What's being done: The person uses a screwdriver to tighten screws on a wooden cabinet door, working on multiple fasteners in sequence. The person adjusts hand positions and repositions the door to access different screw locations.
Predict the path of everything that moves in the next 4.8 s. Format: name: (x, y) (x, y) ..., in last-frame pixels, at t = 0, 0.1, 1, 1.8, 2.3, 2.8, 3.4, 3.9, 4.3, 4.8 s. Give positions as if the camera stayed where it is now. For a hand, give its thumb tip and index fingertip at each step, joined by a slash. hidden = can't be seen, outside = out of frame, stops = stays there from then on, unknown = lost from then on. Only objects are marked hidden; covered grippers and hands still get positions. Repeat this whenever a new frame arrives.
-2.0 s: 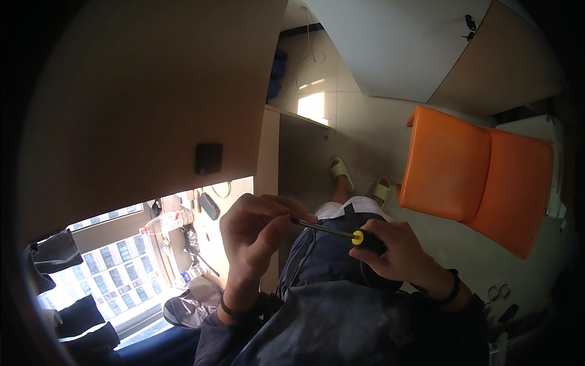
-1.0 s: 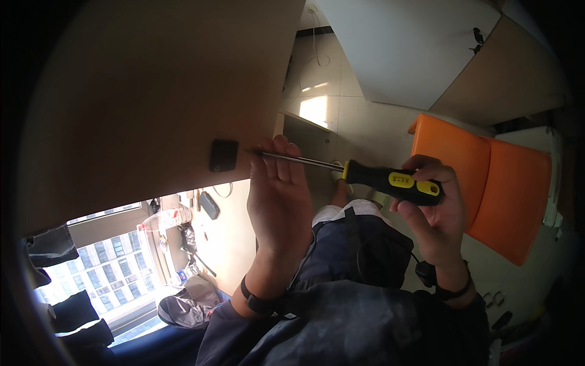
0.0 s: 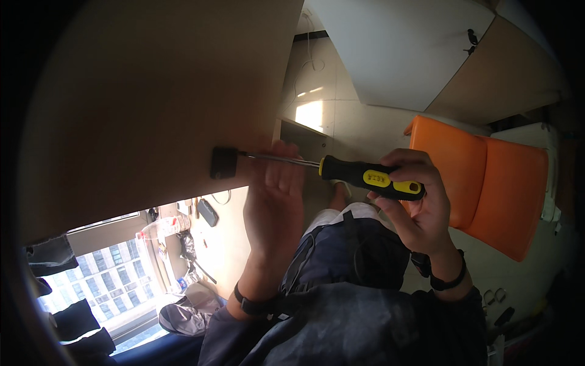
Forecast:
black and yellow screwdriver: (329, 167) (329, 167) (324, 165) (330, 156) (327, 160) (331, 160) (323, 170) (330, 153) (330, 160) (329, 164)
left hand: (252, 171)/(272, 155) (268, 185)/(290, 178) (242, 168)/(239, 161) (239, 162)/(235, 155) (243, 166)/(230, 152) (242, 166)/(227, 152) (242, 163)/(230, 150) (242, 162)/(230, 151) (240, 163)/(231, 152) (241, 161)/(238, 157)
right hand: (379, 206)/(391, 175) (379, 205)/(389, 173) (377, 195)/(402, 136) (382, 190)/(425, 128) (386, 213)/(427, 124) (382, 190)/(406, 150) (373, 215)/(421, 151) (381, 196)/(414, 140) (388, 188)/(413, 157) (385, 211)/(414, 146)

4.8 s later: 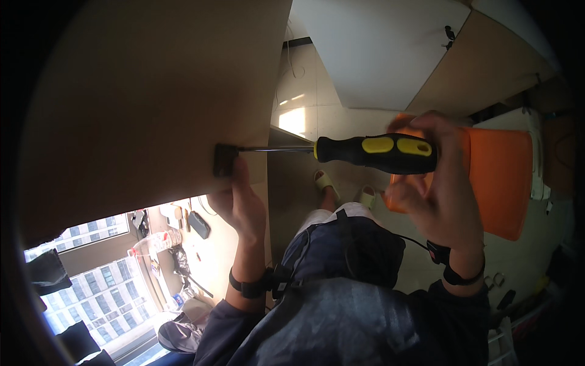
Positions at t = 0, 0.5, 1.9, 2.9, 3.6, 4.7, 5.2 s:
black and yellow screwdriver: (330, 150) (326, 149) (443, 60) outside (401, 246) (426, 185) (416, 197)
wooden cabinet door with lock: (160, 110) (159, 110) (164, 87) (156, 109) stops
small metal screw: hidden hidden hidden hidden hidden (326, 226) (288, 216)
left hand: (237, 160)/(233, 158) (236, 161)/(233, 158) (248, 153)/(239, 150) (268, 202)/(241, 178) (348, 248)/(357, 235) (321, 230)/(323, 222) (282, 217)/(285, 207)
right hand: (388, 190)/(407, 128) (384, 189)/(403, 128) (461, 31)/(459, 30) outside (361, 251)/(375, 244) (512, 145)/(490, 158) (520, 220)/(476, 160)

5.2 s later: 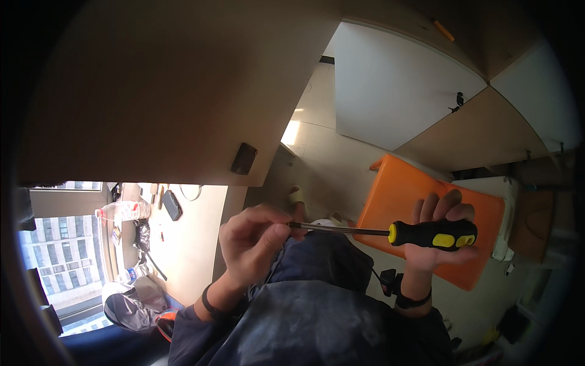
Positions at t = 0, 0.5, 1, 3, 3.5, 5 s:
black and yellow screwdriver: (395, 233) (358, 188) (346, 187) (329, 183) (328, 189) (418, 141)
small metal screw: (288, 224) (261, 154) (257, 151) (249, 149) (253, 150) hidden
left hand: (284, 224)/(286, 216) (256, 163)/(271, 149) (247, 158)/(261, 143) (276, 164)/(289, 161) (275, 161)/(290, 158) (245, 193)/(211, 197)
right hand: (474, 267)/(449, 216) (404, 222)/(419, 192) (389, 220)/(405, 193) (369, 230)/(386, 189) (365, 229)/(371, 202) (395, 156)/(399, 154)

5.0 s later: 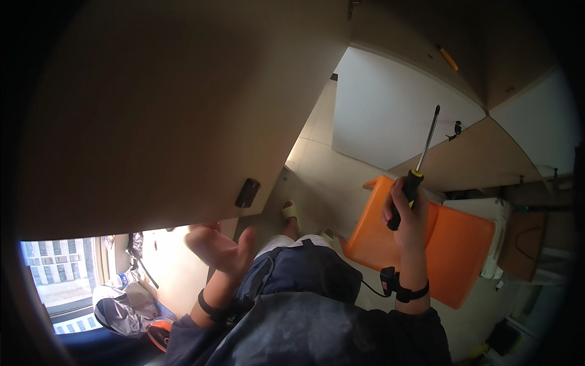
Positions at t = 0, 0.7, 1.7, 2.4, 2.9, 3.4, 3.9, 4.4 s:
black and yellow screwdriver: (415, 177) (442, 35) (428, 50) (350, 228) (361, 245) (335, 271) (329, 266) (328, 262)
wooden cabinet door with lock: (183, 114) (205, 74) (206, 82) (186, 114) stops
small metal screw: hidden hidden hidden hidden (320, 275) (279, 248) (276, 244) (274, 240)
left hand: (248, 223)/(214, 226) (240, 195)/(210, 189) (243, 203)/(213, 192) (310, 278)/(308, 256) (309, 274)/(308, 265) (269, 251)/(276, 243) (268, 243)/(275, 237) (267, 239)/(274, 233)
right hand: (391, 190)/(395, 187) (429, 40)/(432, 48) (431, 62)/(436, 57) (329, 263)/(344, 251) (327, 273)/(341, 262) (324, 284)/(334, 268) (320, 278)/(331, 263) (319, 273)/(331, 259)

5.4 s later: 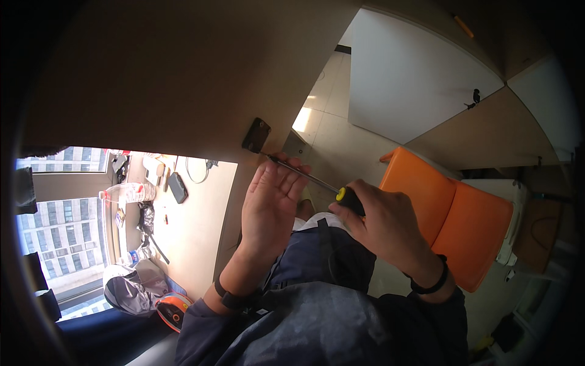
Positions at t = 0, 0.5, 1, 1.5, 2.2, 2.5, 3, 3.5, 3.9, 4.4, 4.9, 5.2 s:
black and yellow screwdriver: (342, 195) (340, 192) (335, 193) (332, 191) (330, 192) (332, 190) (332, 188) (335, 195) (342, 194) (335, 195) (345, 195) (340, 197)
wooden cabinet door with lock: (192, 73) (192, 73) (192, 73) (192, 73) (192, 73) (192, 73) (197, 69) (198, 73) (200, 74) (198, 75) (202, 81) (201, 79)
small metal screw: (267, 156) (263, 153) (253, 150) (254, 148) (254, 147) (254, 148) (254, 148) (257, 150) stops
left hand: (265, 166)/(283, 157) (260, 165)/(279, 154) (274, 165)/(288, 159) (272, 165)/(288, 156) (275, 165)/(291, 159) (275, 167)/(294, 172) (226, 174)/(205, 122) (193, 185)/(249, 122) (241, 166)/(257, 132) (257, 179)/(264, 149) (260, 170)/(268, 161) (259, 165)/(266, 156)
right hand: (335, 210)/(356, 199) (333, 208)/(355, 198) (357, 226)/(367, 180) (387, 242)/(390, 212) (372, 247)/(390, 209) (368, 253)/(391, 208) (368, 223)/(380, 191) (361, 227)/(371, 199) (360, 220)/(372, 207) (361, 200)/(360, 226) (363, 220)/(378, 197) (366, 199)/(365, 211)

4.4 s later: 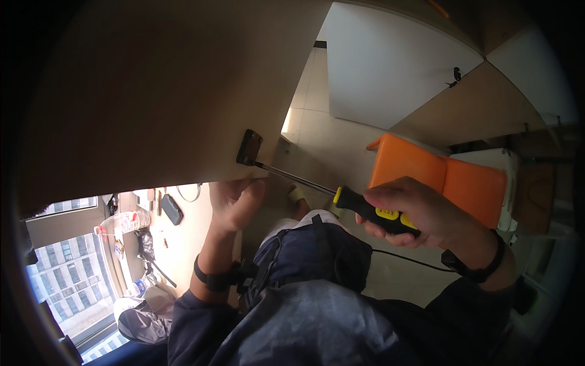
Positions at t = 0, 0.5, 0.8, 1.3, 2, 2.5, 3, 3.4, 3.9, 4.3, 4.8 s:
black and yellow screwdriver: (341, 196) (350, 194) (346, 197) (346, 202) (348, 191) (369, 192) (354, 193) (356, 189) (357, 189) (356, 195) (356, 194)
wooden cabinet door with lock: (178, 91) (185, 97) (184, 95) (184, 93) (177, 85) (170, 89) (171, 96) (171, 100) (172, 100) (174, 102) (175, 107)
left hand: (258, 191)/(260, 159) (258, 182)/(266, 171) (257, 177)/(263, 166) (255, 175)/(263, 168) (257, 174)/(263, 166) (263, 161)/(263, 150) (259, 162)/(262, 155) (261, 162)/(263, 154) (262, 164)/(261, 152) (262, 158)/(261, 150) (257, 161)/(264, 157)
right hand: (369, 197)/(369, 222) (372, 216)/(385, 192) (373, 195)/(372, 207) (369, 227)/(376, 202) (373, 196)/(363, 198) (390, 217)/(391, 192) (377, 216)/(379, 189) (380, 212)/(381, 187) (380, 207)/(382, 187) (398, 203)/(375, 188) (419, 232)/(419, 190)

